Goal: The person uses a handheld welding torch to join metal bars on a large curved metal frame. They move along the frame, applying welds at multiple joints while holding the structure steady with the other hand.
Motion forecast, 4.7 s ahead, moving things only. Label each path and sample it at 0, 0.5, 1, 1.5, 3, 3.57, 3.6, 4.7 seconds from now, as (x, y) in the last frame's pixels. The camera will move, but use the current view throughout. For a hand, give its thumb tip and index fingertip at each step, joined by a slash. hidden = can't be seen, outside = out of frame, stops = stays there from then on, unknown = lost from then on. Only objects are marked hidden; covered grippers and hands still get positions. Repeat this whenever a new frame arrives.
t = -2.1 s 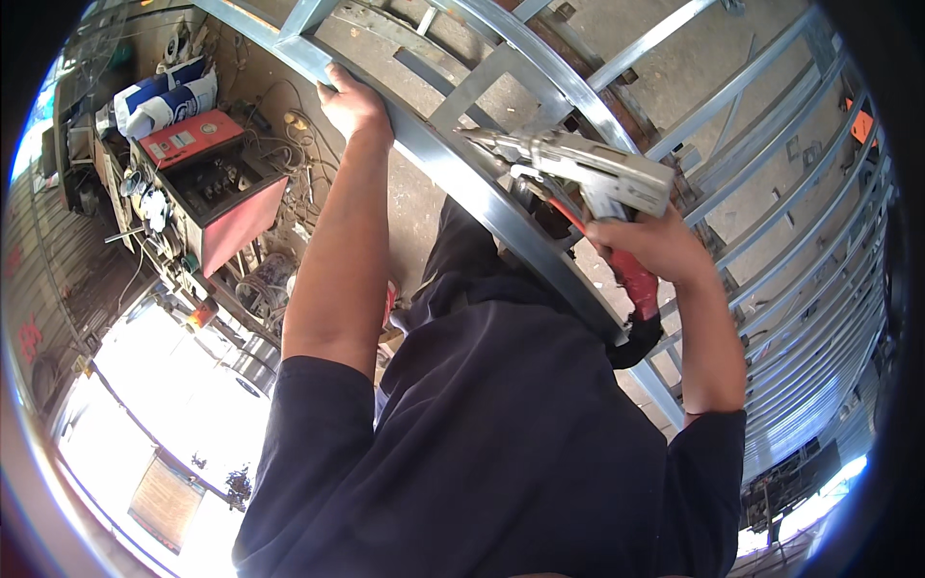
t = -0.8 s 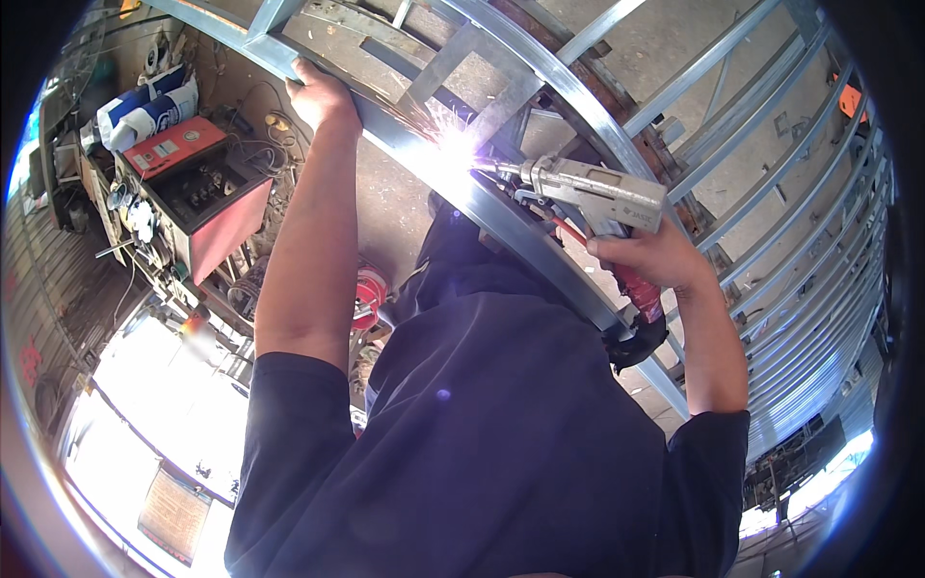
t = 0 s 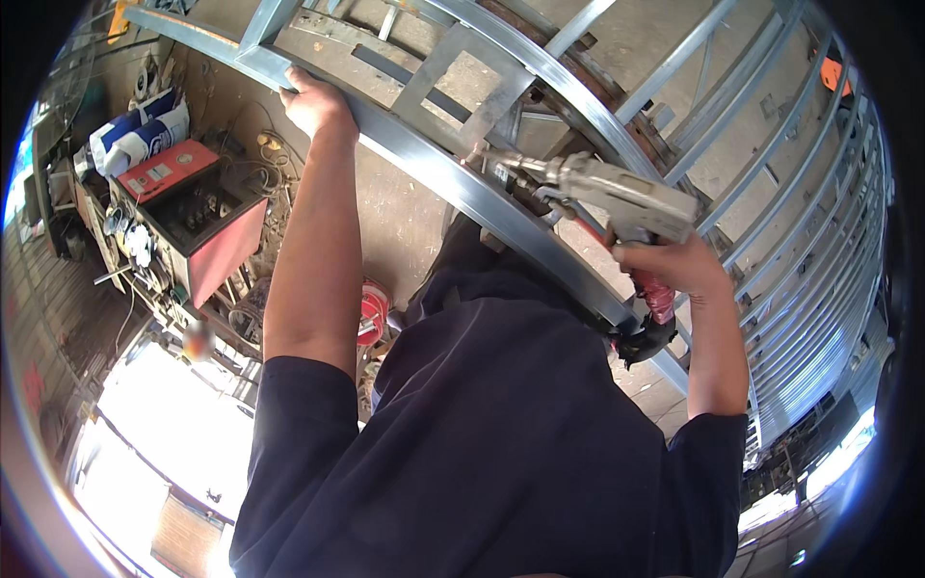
silver handheld welding torch: (622, 195) (766, 369) (811, 299) (750, 205) (749, 213) (766, 236) (767, 240) (759, 256)
left hand: (289, 66)/(286, 84) (310, 82)/(314, 82) (414, 175)/(423, 159) (409, 187)/(424, 182) (407, 189)/(421, 186) (403, 187)/(418, 187) (404, 187)/(419, 186) (406, 186)/(410, 186)
right hand: (618, 255)/(617, 219) (725, 402)/(743, 379) (784, 342)/(794, 309) (749, 252)/(739, 226) (744, 257)/(735, 233) (758, 276)/(751, 251) (758, 281)/(752, 255) (751, 297)/(747, 268)

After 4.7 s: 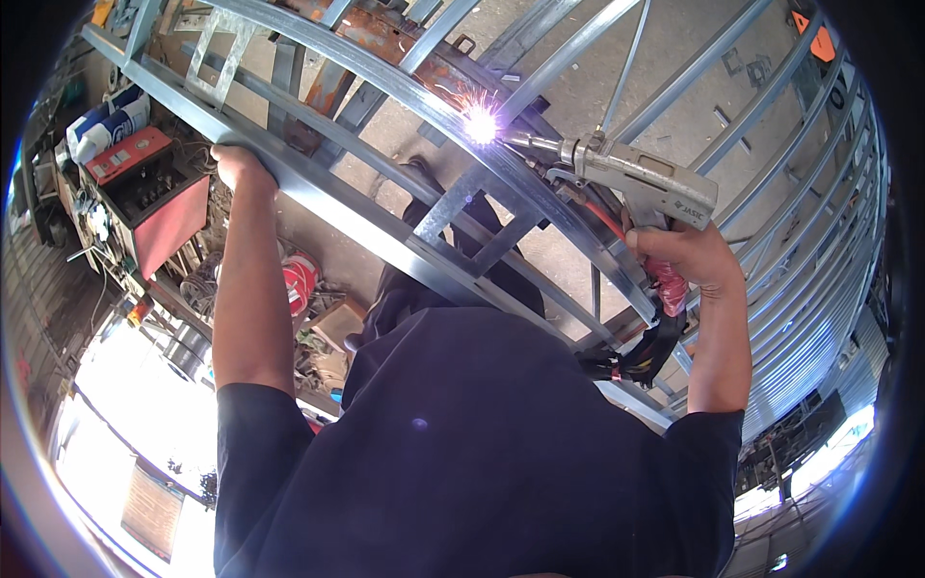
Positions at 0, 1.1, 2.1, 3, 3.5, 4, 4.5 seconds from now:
silver handheld welding torch: (646, 179) (654, 192) (679, 237) (680, 238) (686, 245) stops
left hand: (216, 146)/(241, 146) (216, 146)/(239, 143) (248, 157)/(271, 156) (239, 151)/(259, 159) (246, 155)/(249, 158) (235, 152)/(261, 159) (240, 153)/(258, 158)
right hand: (632, 243)/(629, 201) (639, 253)/(637, 213) (663, 293)/(663, 248) (664, 294)/(660, 250) (670, 300)/(666, 268) (667, 299)/(665, 265) (666, 300)/(663, 261)

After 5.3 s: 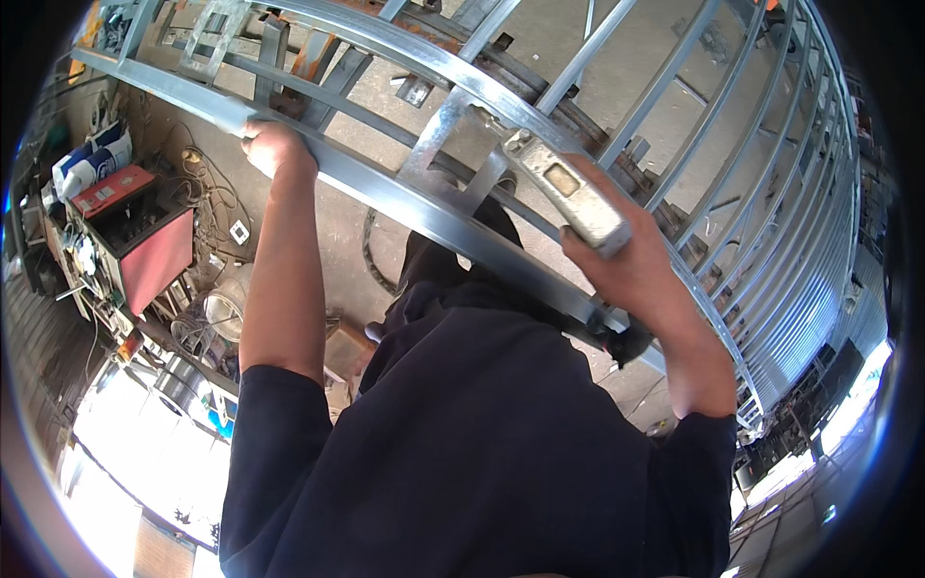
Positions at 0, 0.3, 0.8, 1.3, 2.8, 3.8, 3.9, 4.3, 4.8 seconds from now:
silver handheld welding torch: (564, 188) (508, 199) (497, 195) (502, 195) (546, 239) (556, 245) (558, 244) (598, 291) (537, 190)
left hand: (243, 124)/(257, 132) (253, 119)/(258, 132) (262, 113)/(262, 130) (262, 110)/(262, 129) (261, 110)/(261, 129) (260, 111)/(261, 130) (260, 112)/(261, 130) (255, 116)/(261, 132) (246, 125)/(258, 135)
right hand: (569, 235)/(568, 155) (519, 238)/(520, 166) (508, 228)/(509, 168) (507, 229)/(511, 164) (548, 269)/(563, 216) (552, 279)/(572, 219) (553, 279)/(574, 220) (583, 327)/(599, 258) (545, 246)/(536, 218)

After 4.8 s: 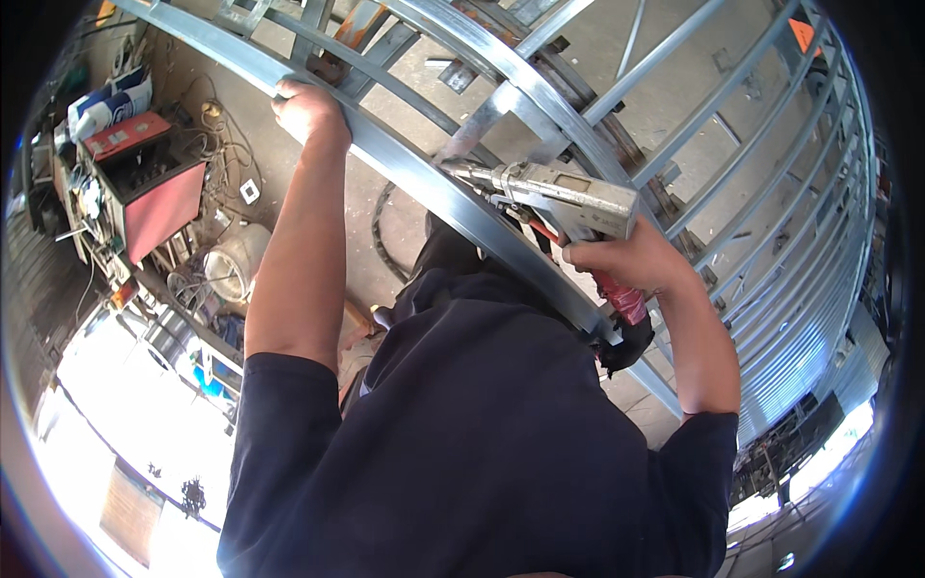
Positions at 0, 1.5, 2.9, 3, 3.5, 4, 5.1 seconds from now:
silver handheld welding torch: (571, 198) (577, 198) (613, 246) (614, 245) (616, 250) (671, 279) (725, 217)
left hand: (279, 84)/(289, 96) (276, 84)/(288, 96) (272, 81)/(287, 93) (272, 82)/(288, 94) (273, 82)/(286, 93) (273, 80)/(289, 97) (366, 176)/(380, 167)
right hand: (571, 255)/(565, 225) (574, 251)/(563, 223) (609, 294)/(603, 252) (609, 294)/(604, 253) (613, 298)/(605, 256) (650, 329)/(653, 284) (720, 261)/(713, 245)

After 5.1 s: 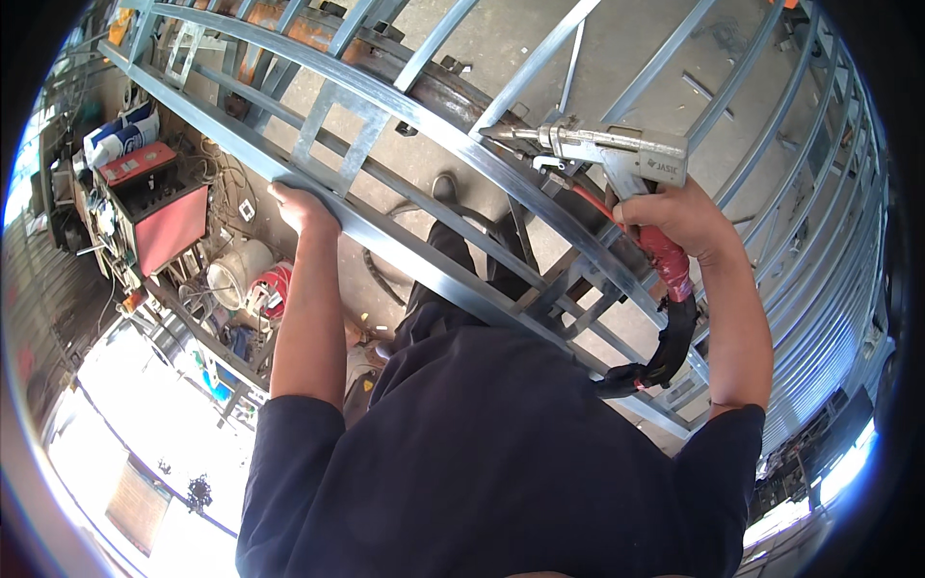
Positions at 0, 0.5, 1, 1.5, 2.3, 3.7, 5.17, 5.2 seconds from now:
silver handheld welding torch: (619, 155) (620, 157) (622, 159) (625, 161) (673, 225) (674, 230) (700, 280) (700, 281)
left hand: (270, 183)/(294, 175) (267, 186)/(293, 180) (267, 183)/(293, 178) (266, 184)/(294, 179) (261, 180)/(286, 176) (257, 180)/(285, 176) (252, 180)/(275, 174) (253, 179)/(275, 174)
right hand: (620, 214)/(614, 197) (617, 217)/(606, 190) (617, 219)/(605, 193) (620, 223)/(612, 199) (668, 279)/(661, 244) (665, 285)/(657, 245) (687, 326)/(684, 292) (687, 325)/(684, 292)

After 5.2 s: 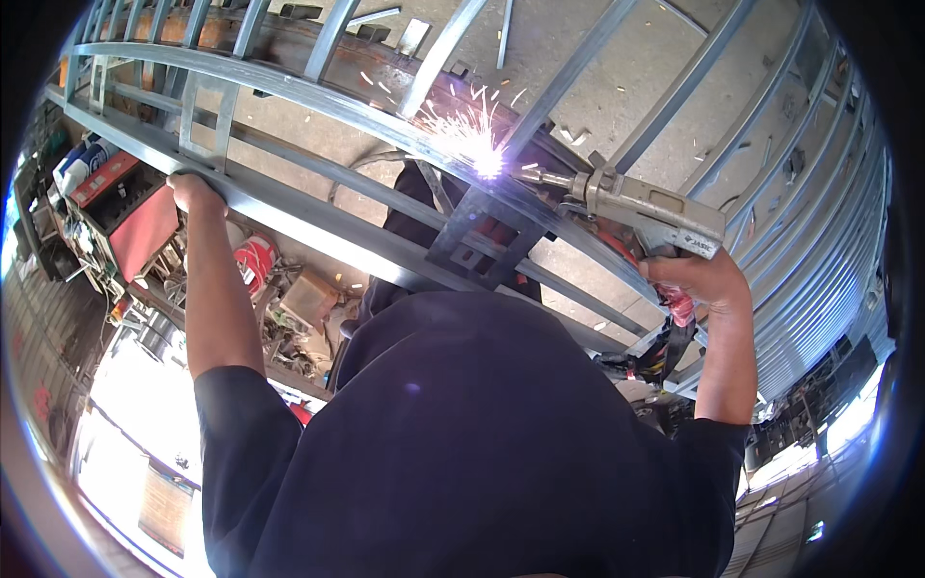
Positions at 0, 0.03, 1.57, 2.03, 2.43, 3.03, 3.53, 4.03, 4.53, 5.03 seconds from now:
silver handheld welding torch: (659, 211) (659, 212) (685, 231) (599, 321) (500, 316) (500, 315) (506, 316) (514, 313) (551, 340) (547, 323)
left hand: (171, 176)/(195, 163) (171, 175)/(195, 163) (172, 174)/(196, 161) (178, 164)/(201, 144) (177, 157)/(211, 142) (180, 150)/(212, 142) (180, 149)/(212, 141) (179, 150)/(213, 141) (220, 159)/(244, 146) (219, 166)/(242, 158)
right hand: (643, 272)/(641, 227) (643, 271)/(640, 226) (665, 286)/(663, 246) (580, 355)/(596, 291) (497, 332)/(516, 293) (498, 324)/(514, 295) (500, 324)/(518, 291) (511, 331)/(529, 292) (541, 356)/(565, 325) (543, 338)/(563, 309)

